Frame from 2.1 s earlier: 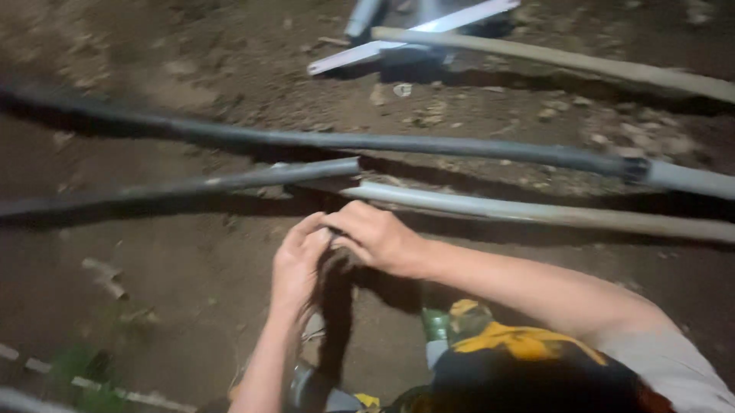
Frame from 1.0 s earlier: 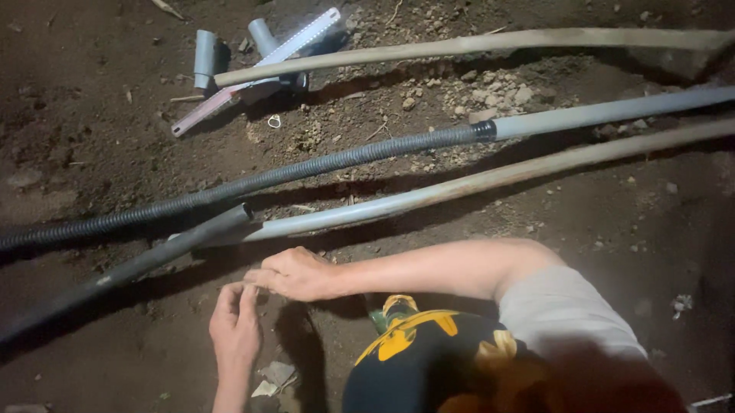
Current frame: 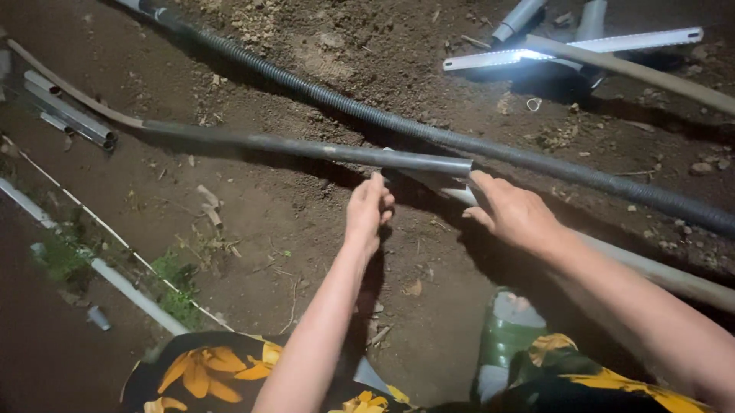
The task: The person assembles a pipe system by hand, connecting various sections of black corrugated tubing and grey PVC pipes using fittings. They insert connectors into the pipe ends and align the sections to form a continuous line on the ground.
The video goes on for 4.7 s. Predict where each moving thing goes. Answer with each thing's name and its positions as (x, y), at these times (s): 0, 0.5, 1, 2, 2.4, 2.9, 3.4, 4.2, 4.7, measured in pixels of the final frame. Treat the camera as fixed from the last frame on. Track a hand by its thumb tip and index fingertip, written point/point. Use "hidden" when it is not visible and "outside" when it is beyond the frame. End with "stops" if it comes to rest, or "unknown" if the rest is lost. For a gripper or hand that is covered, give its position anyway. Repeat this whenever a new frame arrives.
dark grey smooth pipe: (308, 148) (300, 168) (288, 171) (281, 175) (310, 163) (322, 147) (313, 148) (288, 158) (260, 143)
long light grey PVC pipe: (580, 243) (494, 198) (509, 192) (616, 249) (496, 191) (486, 184) (493, 194) (503, 197) (509, 199)
left hand: (377, 175)/(380, 183) (350, 163)/(347, 164) (355, 174)/(351, 174) (353, 200)/(362, 181) (373, 171)/(363, 174) (391, 160)/(380, 162) (391, 166)/(386, 163) (330, 155)/(333, 162) (289, 134)/(293, 141)
right hand: (471, 214)/(473, 177) (504, 231)/(490, 195) (518, 218)/(501, 186) (503, 222)/(499, 196) (498, 225)/(498, 192) (497, 227)/(484, 181) (498, 236)/(478, 184) (512, 238)/(495, 184) (527, 249)/(507, 193)

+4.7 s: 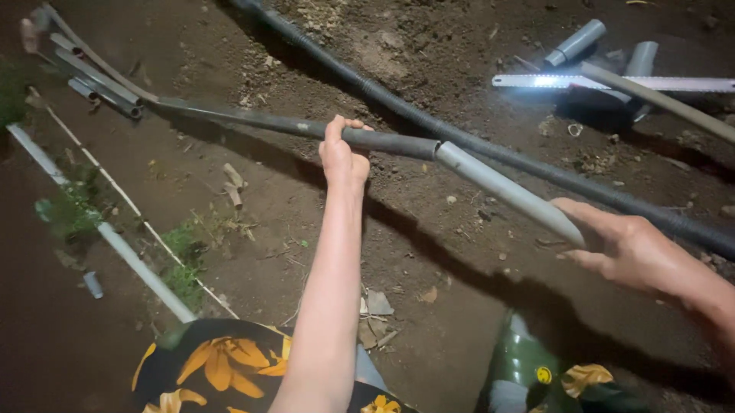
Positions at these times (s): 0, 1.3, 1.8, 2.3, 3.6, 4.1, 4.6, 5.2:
dark grey smooth pipe: (299, 126) (330, 133) (363, 182) (388, 167) (319, 127) (314, 136) stops
long light grey PVC pipe: (546, 213) (537, 270) (715, 355) outside (645, 295) (533, 245) (538, 231) (527, 222)
left hand: (340, 117)/(343, 125) (389, 151)/(387, 159) (355, 168)/(343, 156) (374, 150)/(369, 159) (387, 135)/(370, 145) (377, 145)/(363, 145) (374, 145)/(361, 147) (371, 140)/(361, 148)
right hand: (567, 261)/(553, 204) (550, 304)/(531, 259) (518, 272)/(504, 243) (548, 258)/(536, 241) (543, 260)/(547, 241) (545, 277)/(549, 261) (564, 275)/(561, 241) (552, 265)/(554, 238)

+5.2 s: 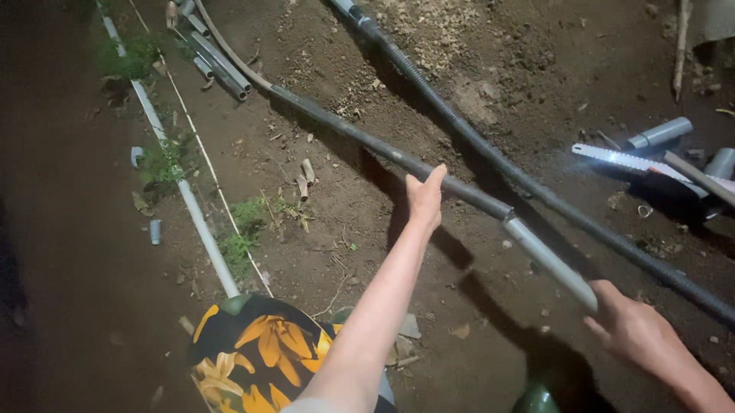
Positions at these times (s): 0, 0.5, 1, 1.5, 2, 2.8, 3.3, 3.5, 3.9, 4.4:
dark grey smooth pipe: (390, 151) (382, 157) (428, 137) (419, 145) (423, 142) (440, 144) (444, 144) (440, 139) (435, 139) (431, 136)
long light grey PVC pipe: (571, 279) (584, 259) (587, 265) (583, 256) (578, 251) (585, 258) stops
left hand: (442, 166)/(428, 172) (438, 177)/(411, 182) (481, 159)/(467, 163) (477, 195)/(460, 193) (478, 189)/(462, 185) (498, 181)/(483, 182) (499, 178)/(479, 177) (501, 180)/(479, 173) stops
right hand: (589, 326)/(595, 300) (581, 294)/(615, 298) (591, 292)/(610, 292) (595, 284)/(605, 268) (585, 279)/(585, 271) (587, 281)/(595, 268) (585, 282)/(593, 262) stops

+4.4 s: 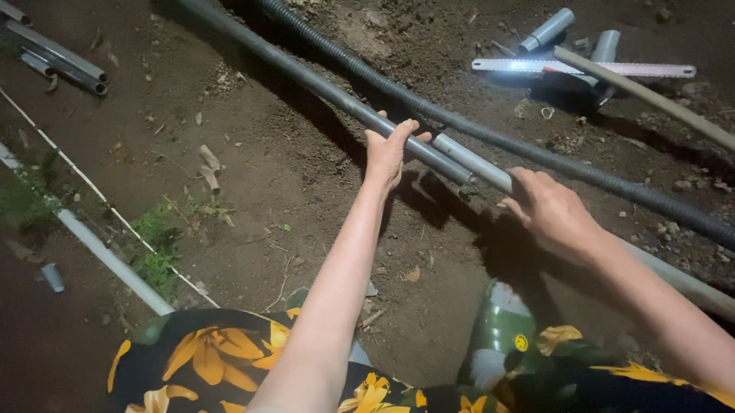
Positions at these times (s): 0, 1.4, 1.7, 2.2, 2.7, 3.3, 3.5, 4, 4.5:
dark grey smooth pipe: (327, 89) (339, 98) (337, 86) (313, 73) (330, 82) (385, 114) (392, 119) (393, 121) (325, 80)
long light grey PVC pipe: (503, 182) (501, 179) (498, 189) (649, 267) (662, 272) outside outside outside (640, 247)
left hand: (415, 122)/(386, 115) (411, 123)/(389, 115) (424, 116)/(394, 106) (417, 114)/(390, 108) stops
right hand: (507, 205)/(511, 174) (510, 205)/(510, 177) (504, 210)/(505, 179) (506, 210)/(508, 182) (508, 213)/(514, 185) (503, 216)/(517, 194) (510, 213)/(519, 195) (526, 193)/(543, 171) (524, 202)/(531, 174)

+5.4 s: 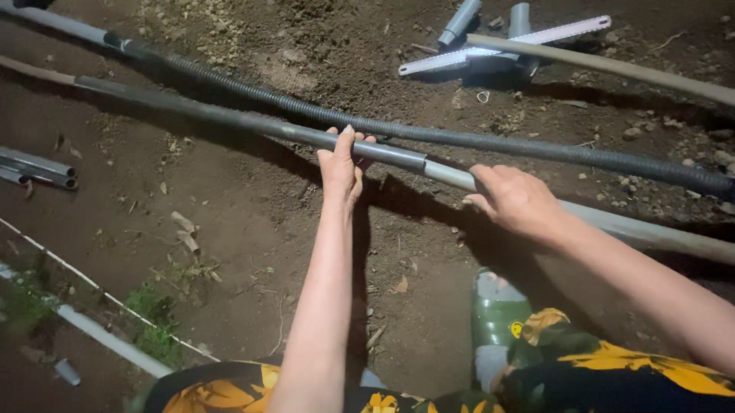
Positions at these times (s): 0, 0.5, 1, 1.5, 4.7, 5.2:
dark grey smooth pipe: (253, 122) (252, 124) (250, 143) (245, 145) (245, 128) (245, 128)
left hand: (351, 127)/(335, 131) (351, 128)/(341, 132) (349, 153)/(340, 153) (347, 154)/(341, 157) (86, 310)/(61, 321) (50, 354)/(21, 364)

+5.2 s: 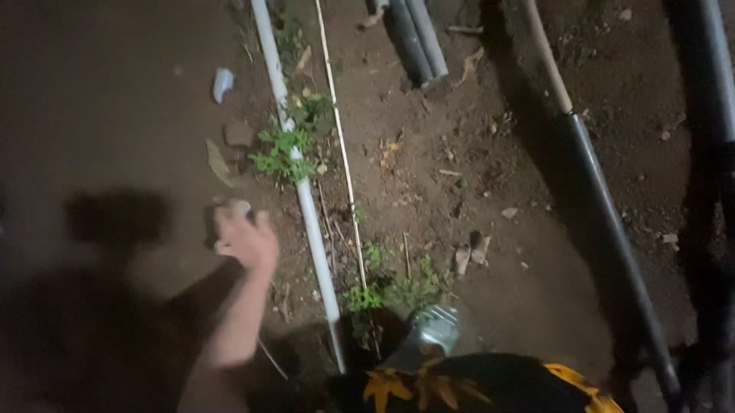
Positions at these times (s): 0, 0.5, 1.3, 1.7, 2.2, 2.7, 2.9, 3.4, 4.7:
dark grey smooth pipe: (626, 258) (626, 258) (626, 258) (626, 258) (585, 275) (552, 294) (555, 293) (547, 291) (550, 290)
short grey PVC connector: (238, 211) (225, 149) outside outside outside outside outside outside outside
left hand: (266, 216)/(241, 203) (254, 172)/(235, 167) outside outside outside outside outside outside outside

